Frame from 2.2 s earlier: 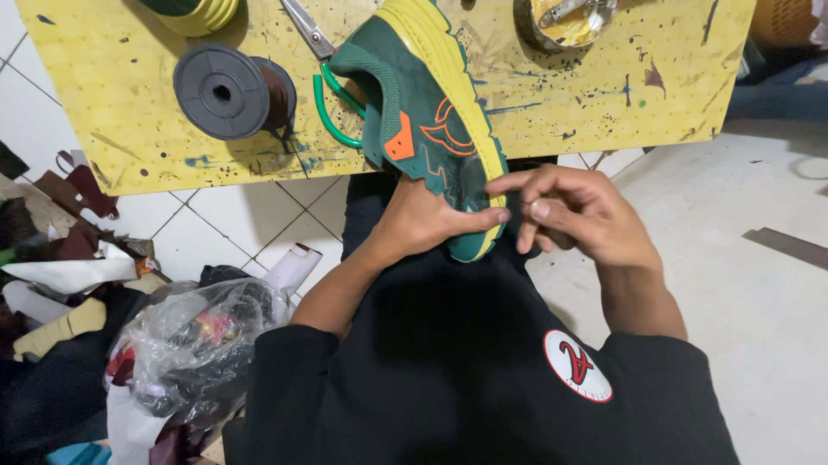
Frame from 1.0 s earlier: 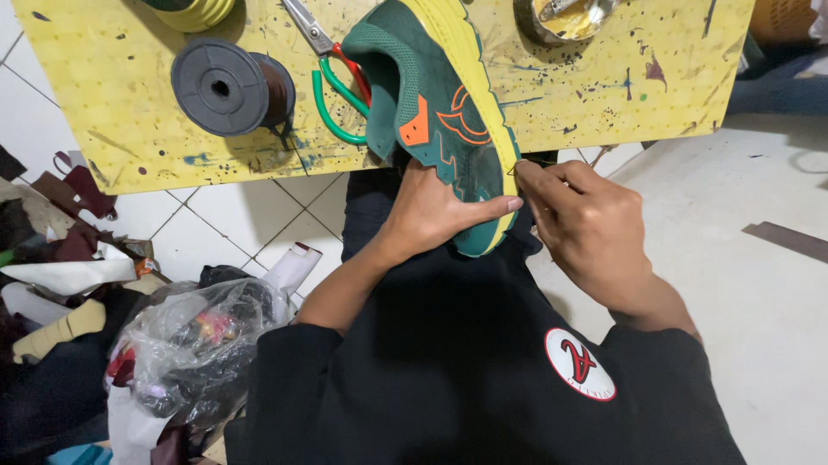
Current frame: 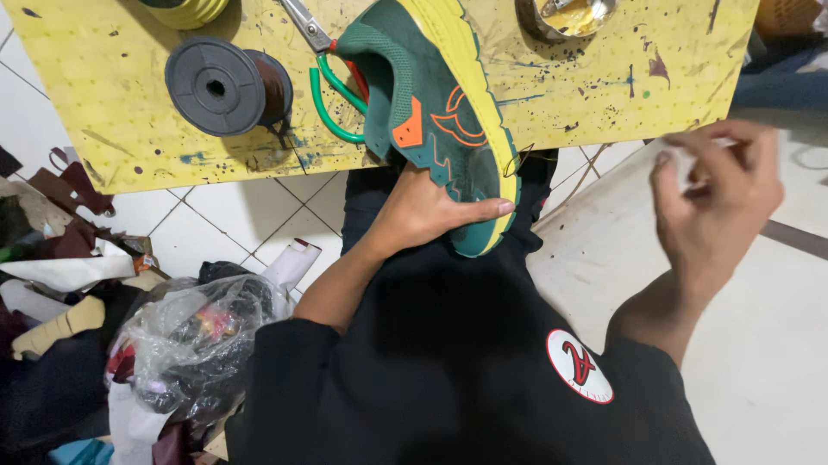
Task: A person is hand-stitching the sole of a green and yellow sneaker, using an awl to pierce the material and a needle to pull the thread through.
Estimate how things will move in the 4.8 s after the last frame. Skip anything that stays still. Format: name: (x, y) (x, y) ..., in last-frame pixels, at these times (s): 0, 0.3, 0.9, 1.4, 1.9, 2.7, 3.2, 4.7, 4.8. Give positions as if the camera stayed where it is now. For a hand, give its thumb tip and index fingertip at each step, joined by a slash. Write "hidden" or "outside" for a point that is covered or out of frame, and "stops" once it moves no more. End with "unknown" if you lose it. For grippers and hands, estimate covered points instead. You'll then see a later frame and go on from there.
green and yellow sneaker: (442, 116) (446, 114) (448, 112) (440, 114) (428, 115) (429, 118) (436, 123) (424, 113) (424, 112)
stitching awl: (692, 178) (536, 154) (522, 156) hidden hidden hidden hidden (568, 177) (600, 166)
yellow stitching thread: (523, 155) (526, 154) (533, 165) (536, 169) (518, 166) (534, 174) (540, 176) (531, 156) (540, 153)
left hand: (507, 204)/(485, 143) (511, 204)/(487, 141) (515, 205)/(496, 159) (498, 204)/(482, 164) (476, 194)/(469, 168) (421, 172)/(422, 140) (419, 163)/(424, 132) (489, 193)/(479, 179) (490, 193)/(475, 146)
right hand: (674, 147)/(669, 136) (544, 165)/(537, 156) (539, 179)/(546, 182) (792, 174)/(793, 201) (487, 218)/(522, 137) (496, 195)/(533, 219) (489, 191)/(527, 174) (574, 150)/(551, 131) (625, 127)/(597, 109)

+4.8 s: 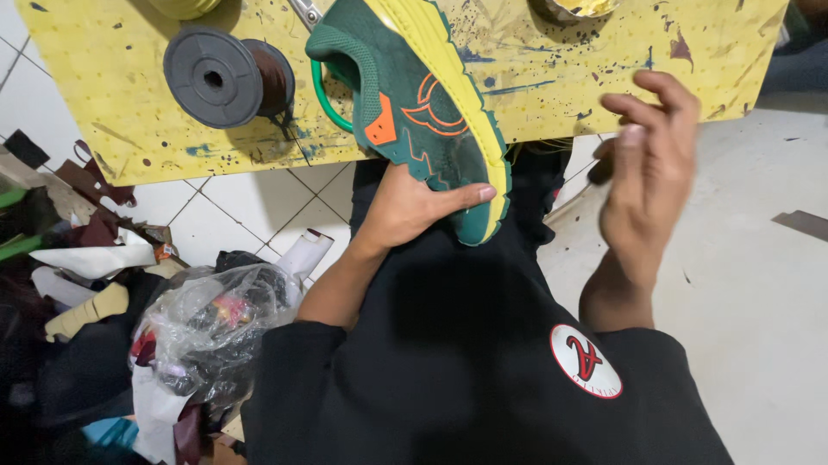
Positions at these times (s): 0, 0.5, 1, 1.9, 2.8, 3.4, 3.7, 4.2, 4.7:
green and yellow sneaker: (423, 106) (428, 105) (425, 106) (425, 107) (424, 110) (440, 96) (437, 97) (455, 90) (445, 91)
stitching awl: (605, 161) (518, 176) (511, 170) (509, 165) (500, 156) (529, 141) (523, 142) (530, 128) (523, 131)
left hand: (490, 189)/(476, 141) (496, 185)/(470, 132) (500, 179)/(462, 126) (500, 180)/(467, 128) (502, 179)/(481, 154) (425, 163)/(441, 157) (455, 149)/(456, 110) (456, 145)/(483, 141) (466, 157)/(478, 161)
right hand: (632, 120)/(603, 101) (529, 195)/(513, 172) (532, 184)/(510, 164) (535, 173)/(534, 188) (519, 166)/(541, 175) (537, 152)/(543, 152) (540, 152)/(569, 158) (566, 151)/(571, 151) (574, 165)/(559, 155)

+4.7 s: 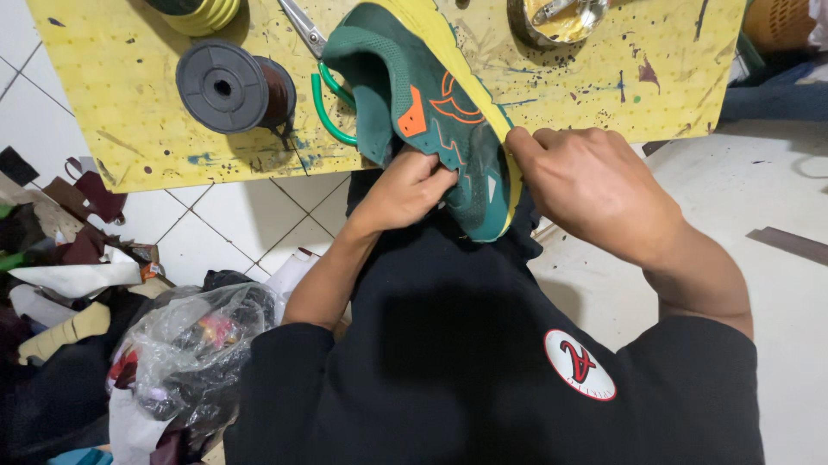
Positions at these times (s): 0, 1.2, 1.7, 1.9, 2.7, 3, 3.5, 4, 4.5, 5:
green and yellow sneaker: (437, 103) (436, 107) (447, 103) (451, 101) (457, 100) (455, 102) (443, 107) (445, 107) (443, 104) (439, 104)
stitching awl: (510, 139) (563, 160) (580, 184) (593, 201) (535, 147) (532, 142) (643, 212) (702, 249) (584, 193) hidden
left hand: (457, 164)/(468, 169) (510, 186)/(483, 155) (524, 188)/(490, 144) (528, 185)/(486, 133) (537, 181)/(498, 138) (531, 180)/(502, 137) (515, 192)/(479, 132) (518, 193)/(483, 133) (519, 188)/(481, 153) (496, 167)/(480, 140)
right hand: (557, 171)/(543, 162) (572, 161)/(564, 168) (542, 159)/(537, 168) (558, 214)/(546, 177) (550, 155)/(554, 154) (546, 153)/(561, 153) (747, 190)/(759, 205) (693, 202)/(698, 221) (563, 174)/(552, 146) (475, 217)/(493, 161)

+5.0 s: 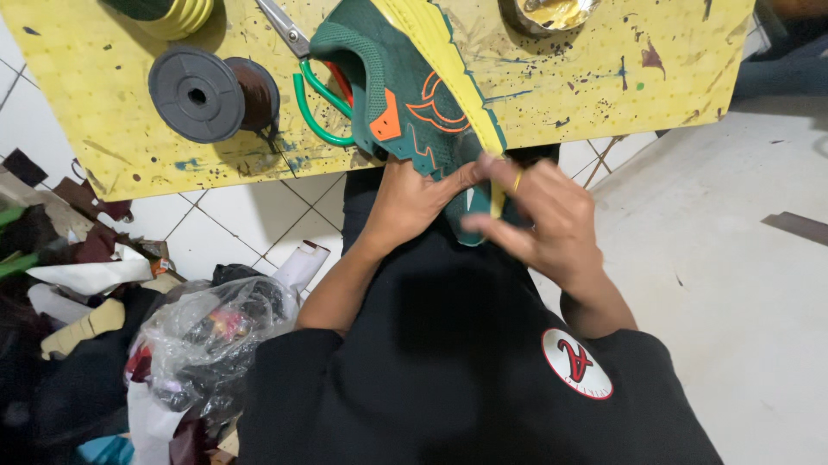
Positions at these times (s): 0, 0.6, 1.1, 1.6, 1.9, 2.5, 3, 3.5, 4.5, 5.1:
green and yellow sneaker: (422, 106) (417, 117) (416, 125) (412, 131) (414, 119) (410, 124) (407, 124) (408, 126) (404, 120) (417, 115)
stitching awl: hidden hidden hidden hidden hidden (601, 188) (500, 184) (500, 182) (487, 179) (501, 159)
yellow stitching thread: (517, 181) (520, 182) (515, 196) (510, 201) (523, 185) (531, 165) hidden hidden hidden hidden
left hand: (484, 170)/(468, 141) (399, 163)/(396, 129) (417, 147)/(421, 112) (446, 171)/(458, 134) (437, 199)/(450, 162) (487, 193)/(466, 149) (488, 191)/(472, 166) (489, 189)/(467, 149) (483, 190)/(459, 145) (413, 153)/(410, 123)
right hand: (463, 223)/(480, 166) (480, 190)/(530, 211) (478, 188)/(530, 225) (479, 185)/(526, 225) (490, 188)/(525, 214) (615, 175)/(599, 208) (516, 197)/(500, 181) (531, 198)/(504, 185) (511, 189)/(523, 196) (527, 174)/(540, 180)

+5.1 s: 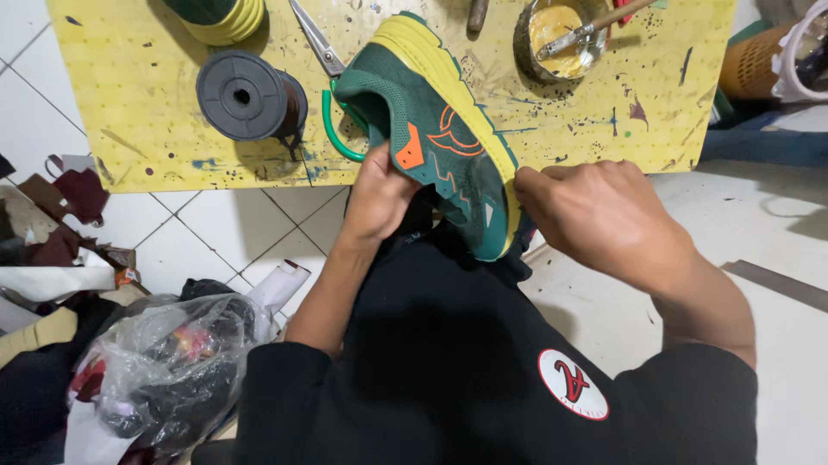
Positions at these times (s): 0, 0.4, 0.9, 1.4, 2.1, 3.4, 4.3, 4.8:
green and yellow sneaker: (440, 136) (438, 136) (442, 137) (439, 136) (448, 132) (446, 132) (454, 127) (448, 131)
stitching awl: (516, 181) (513, 181) (512, 181) (519, 185) (585, 192) (530, 176) (667, 221) (723, 239)
yellow stitching thread: hidden hidden hidden hidden (554, 189) (522, 179) (637, 171) (532, 190)
left hand: (432, 170)/(433, 142) (441, 189)/(446, 152) (455, 187)/(454, 188) (457, 199)/(458, 198) (519, 204)/(485, 178) (516, 212)/(482, 158) (522, 210)/(488, 169) (516, 211)/(484, 172)
right hand: (540, 196)/(550, 202) (565, 212)/(548, 202) (546, 216)/(536, 206) (543, 194)/(537, 198) (590, 195)/(574, 193) (540, 187)/(529, 180) (784, 159)/(785, 180) (717, 227)/(739, 179)

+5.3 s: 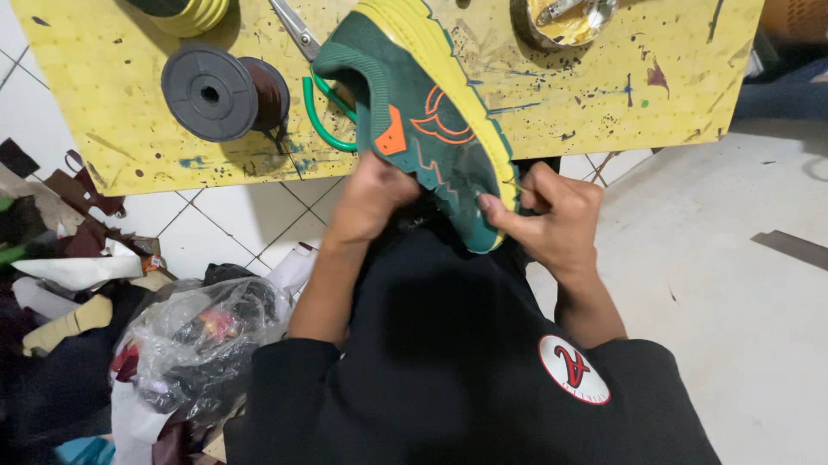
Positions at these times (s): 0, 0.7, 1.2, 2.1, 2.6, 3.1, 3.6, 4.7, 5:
stitching awl: hidden hidden hidden (598, 196) (519, 205) (517, 198) (516, 195) (521, 171) (524, 167)
yellow stitching thread: (520, 189) (523, 205) (516, 208) (539, 180) (539, 180) (539, 180) (539, 180) hidden hidden
left hand: (424, 187)/(420, 156) (442, 187)/(443, 169) (449, 195)/(448, 179) (497, 212)/(484, 177) (498, 209)/(481, 173) (498, 207)/(483, 170) (498, 207)/(481, 164) (444, 170)/(446, 153) (427, 171)/(436, 134)
right hand: (481, 195)/(528, 205) (483, 202)/(522, 203) (485, 197)/(519, 227) (628, 169)/(605, 144) (536, 225)/(521, 204) (542, 213)/(518, 196) (530, 215)/(530, 207) (528, 187)/(548, 195) (556, 190)/(560, 200)

